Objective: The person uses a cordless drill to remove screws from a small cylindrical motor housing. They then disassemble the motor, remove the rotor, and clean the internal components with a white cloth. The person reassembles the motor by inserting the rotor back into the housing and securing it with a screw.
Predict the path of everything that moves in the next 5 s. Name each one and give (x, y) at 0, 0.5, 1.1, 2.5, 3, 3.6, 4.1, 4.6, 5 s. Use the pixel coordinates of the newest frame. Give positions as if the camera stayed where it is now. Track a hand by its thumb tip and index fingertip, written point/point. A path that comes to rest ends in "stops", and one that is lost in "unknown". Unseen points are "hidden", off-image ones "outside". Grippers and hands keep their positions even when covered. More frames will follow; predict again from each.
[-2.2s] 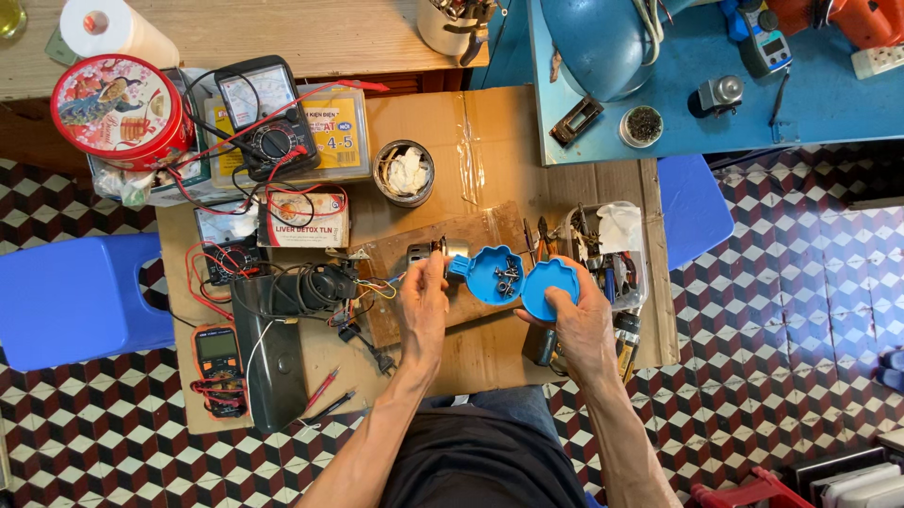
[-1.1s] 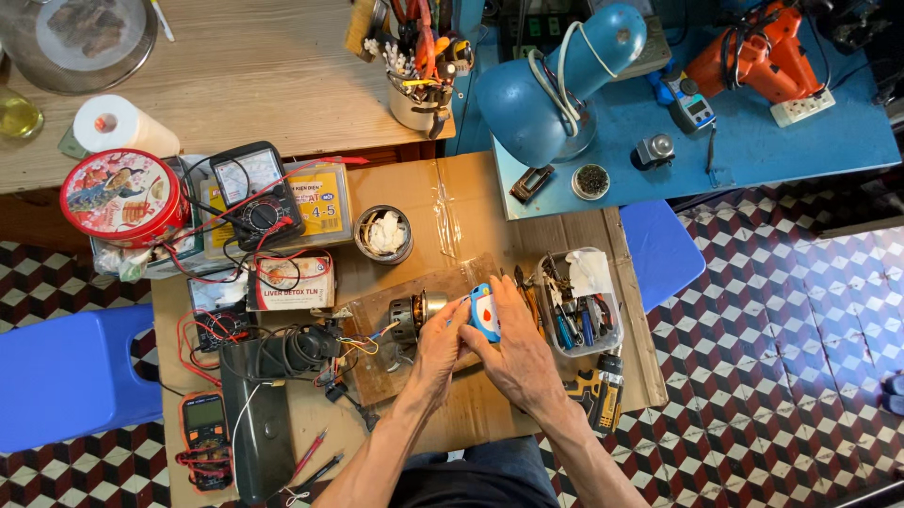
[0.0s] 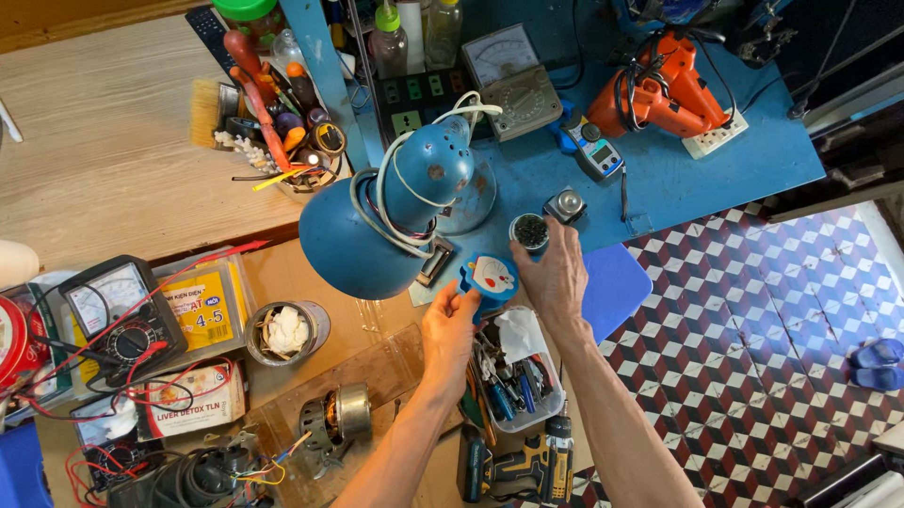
blue cartoon-lid screw container: (489, 279) (516, 241) (503, 239) stops
small round jar of dark screws: (530, 231) (563, 200) (548, 201) stops
small square metal motor: (566, 205) (566, 205) (554, 152) hidden hidden hidden hidden hidden hidden
metal motor end cap: (315, 421) (315, 421) (315, 421) (318, 413) (298, 408) (287, 416) stops
left hand: (475, 289)/(470, 277) (521, 261)/(494, 237) (399, 412)/(385, 385) (335, 437)/(328, 371) (297, 428)/(290, 384) (330, 431)/(360, 423) (357, 421)/(358, 399) (356, 421)/(355, 397) (349, 415)/(350, 397)
right hand: (512, 245)/(547, 217) (564, 224)/(593, 199) (555, 166)/(573, 150) (348, 427)/(333, 360) (361, 426)/(365, 355) (361, 444)/(380, 378) (362, 439)/(368, 374) (385, 411)/(374, 374) (422, 382)/(417, 365)

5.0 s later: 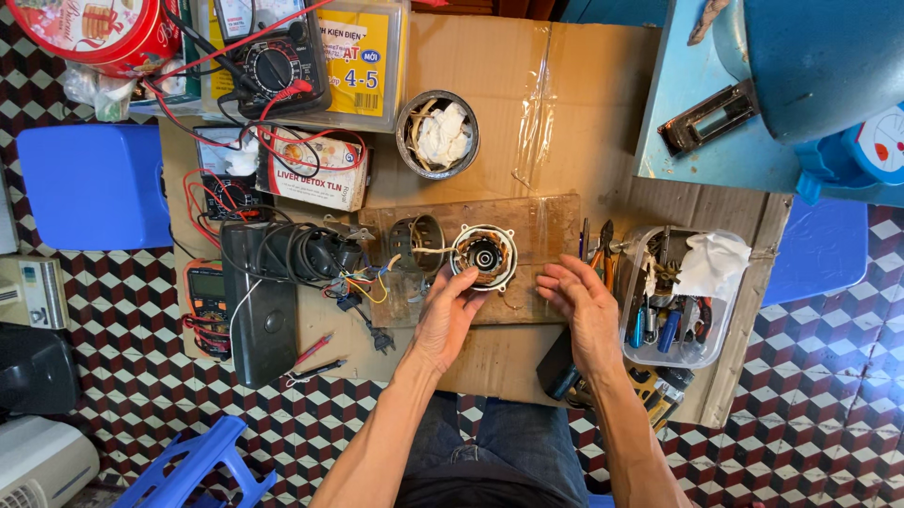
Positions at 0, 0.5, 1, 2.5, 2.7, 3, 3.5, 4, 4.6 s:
white cloth: (712, 264) (712, 264) (712, 264) (659, 307) (626, 323) (612, 309) (616, 296) (644, 286) (664, 304)
left hand: (471, 270)/(472, 250) (476, 268)/(467, 245) (469, 258)/(475, 255) (414, 398)/(408, 374) (454, 394)/(448, 365) (454, 398)/(448, 369) (467, 393)/(460, 363) (464, 394)/(458, 364) (461, 378)/(461, 352)
right hand: (563, 273)/(558, 249) (535, 295)/(535, 274) (540, 341)/(541, 318) (681, 299)/(662, 285) (635, 324)/(625, 306) (619, 308)/(624, 303) (610, 295)/(631, 272) (646, 293)/(651, 269) (659, 257)/(653, 239)

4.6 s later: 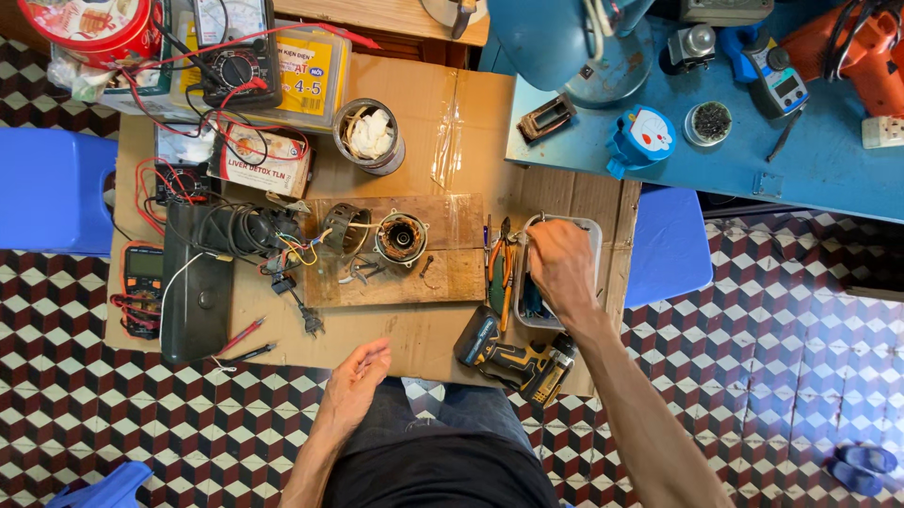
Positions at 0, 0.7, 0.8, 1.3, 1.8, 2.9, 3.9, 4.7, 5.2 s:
silver bolt: hidden hidden (481, 265) (443, 288) (450, 293) (320, 344) (402, 302) (428, 317) (398, 317)
small dark metal pin: (427, 265) (427, 265) (427, 265) (427, 265) (427, 265) (427, 265) (425, 314) (436, 317) hidden
left hand: (385, 358)/(387, 340) (358, 338)/(366, 323) (380, 322)/(390, 308) (427, 302)/(437, 275) (434, 307)/(443, 285) (315, 352)/(317, 340) (389, 302)/(409, 304) (419, 311)/(442, 308) (424, 319)/(432, 315)
right hand: (539, 248)/(535, 235) (519, 245)/(521, 246) (490, 269)/(487, 273) (458, 299)/(462, 278) (472, 300)/(465, 292) (390, 285)/(392, 265) (438, 322)/(432, 320) (449, 322)/(446, 318) (436, 324)/(445, 316)

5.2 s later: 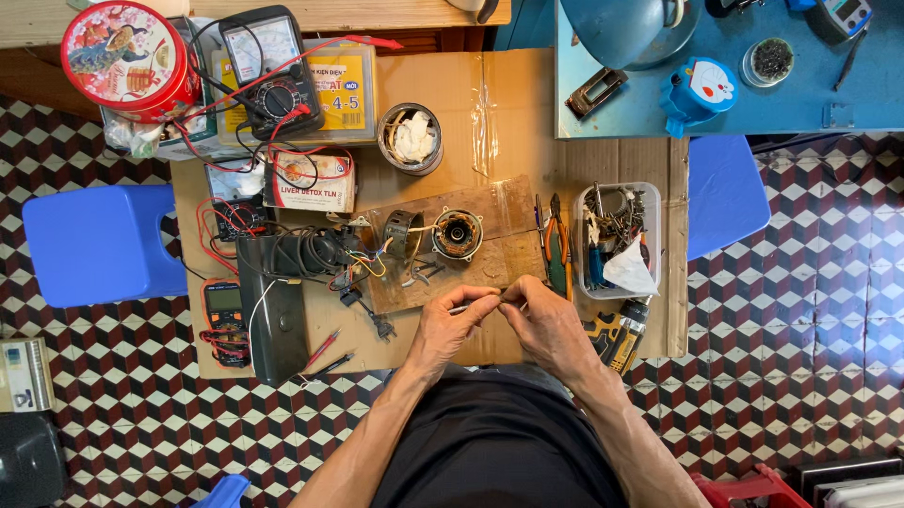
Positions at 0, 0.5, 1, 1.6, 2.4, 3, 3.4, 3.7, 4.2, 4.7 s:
silver bolt: (463, 306) (457, 304) (457, 307) (462, 304) (464, 297) (465, 291) (478, 293) (478, 295) (554, 297) hidden
small dark metal pin: hidden hidden hidden hidden (512, 289) (494, 250) hidden hidden hidden hidden
left hand: (491, 303)/(496, 298) (489, 299)/(496, 285) (491, 302)/(496, 289) (496, 298)/(501, 283) (482, 275)/(498, 271) (456, 267)/(474, 267) (468, 281)/(483, 279) (468, 288)/(483, 284) (510, 238)/(510, 233) (441, 261)/(432, 257)
right hand: (504, 306)/(510, 297) (503, 303)/(499, 287) (503, 305)/(504, 297) (511, 304)/(512, 279) (515, 293)/(529, 284) (506, 237)/(508, 225) (487, 308)/(482, 283) (479, 307)/(475, 283) (557, 307)/(566, 299) (481, 255)/(488, 237)

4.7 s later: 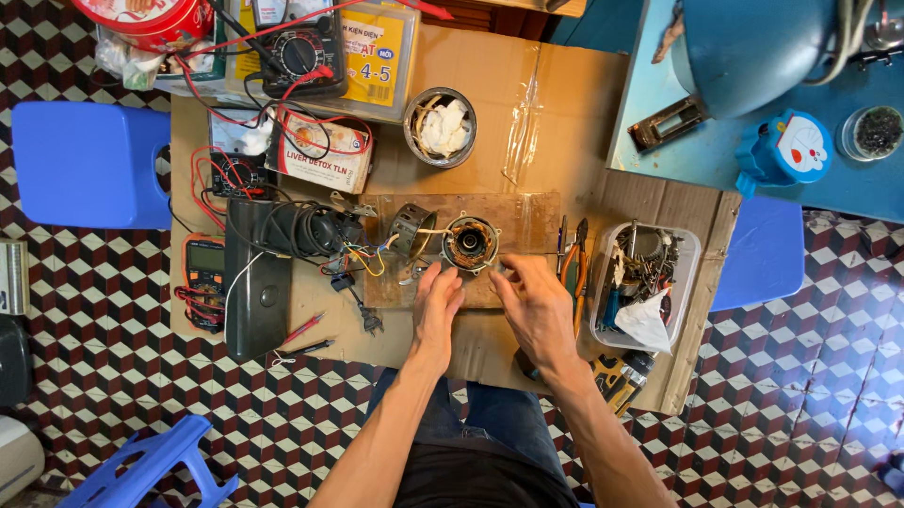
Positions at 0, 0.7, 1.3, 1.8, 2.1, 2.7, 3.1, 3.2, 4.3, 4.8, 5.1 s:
motor housing with copper windings: (470, 243) (474, 238) (476, 241) (482, 244) (480, 245) (473, 250) (465, 263) (462, 264) (461, 264) (456, 259) (456, 253)
silver bolt: hidden hidden hidden (482, 242) (479, 241) (474, 250) (467, 262) (465, 262) (463, 265) hidden hidden
left hand: (452, 269)/(442, 259) (464, 257)/(463, 238) (468, 263)/(465, 237) (456, 251)/(457, 238) (459, 241)/(457, 237) (459, 253)/(456, 240) (452, 266)/(444, 245) (452, 268)/(441, 245) (461, 323)/(460, 277) (463, 316)/(448, 257) (464, 301)/(447, 261)
right hand: (497, 277)/(509, 259) (477, 247)/(483, 238) (478, 247)/(487, 239) (530, 232)/(528, 229) (514, 234)/(496, 237) (516, 252)/(494, 248) (501, 253)/(482, 252) (490, 254)/(477, 254) (478, 262)/(479, 258) (466, 257)/(475, 255) (462, 249)/(476, 250)

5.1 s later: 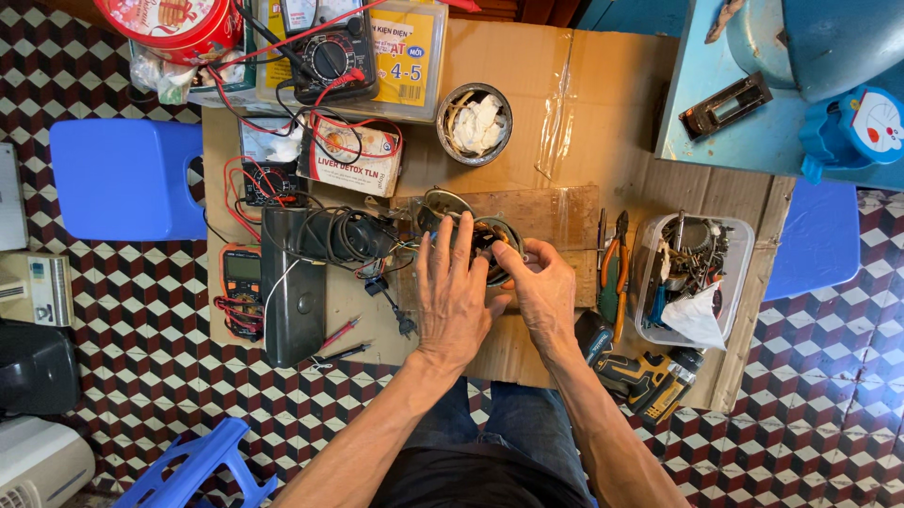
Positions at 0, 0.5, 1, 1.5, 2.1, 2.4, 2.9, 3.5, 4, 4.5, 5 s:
motor housing with copper windings: (492, 250) (485, 243) (471, 238) (479, 241) (476, 242) (485, 243) (499, 252) (501, 255) (501, 252) (507, 254) (509, 262)
silver bolt: hidden hidden (502, 240) (495, 244) (486, 242) (499, 244) (524, 257) (527, 259) (528, 255) (536, 262) (528, 265)
left hand: (501, 299)/(482, 259) (496, 281)/(475, 253) (495, 265)/(472, 227) (469, 261)/(476, 238) (461, 255)/(475, 244) (475, 262)/(482, 244) (501, 276)/(499, 252) (506, 279)/(503, 256) (512, 278)/(506, 253) (527, 283)/(513, 250) (508, 280)/(507, 259)
right hand: (498, 246)/(511, 246) (488, 237)/(514, 247) (549, 206)/(522, 226) (580, 285)/(580, 276) (551, 286)/(555, 281) (550, 278)/(555, 274) (544, 263)/(541, 248) (543, 270)/(538, 254) (545, 269)/(539, 251) (549, 270)/(541, 263) (578, 250)/(557, 264)

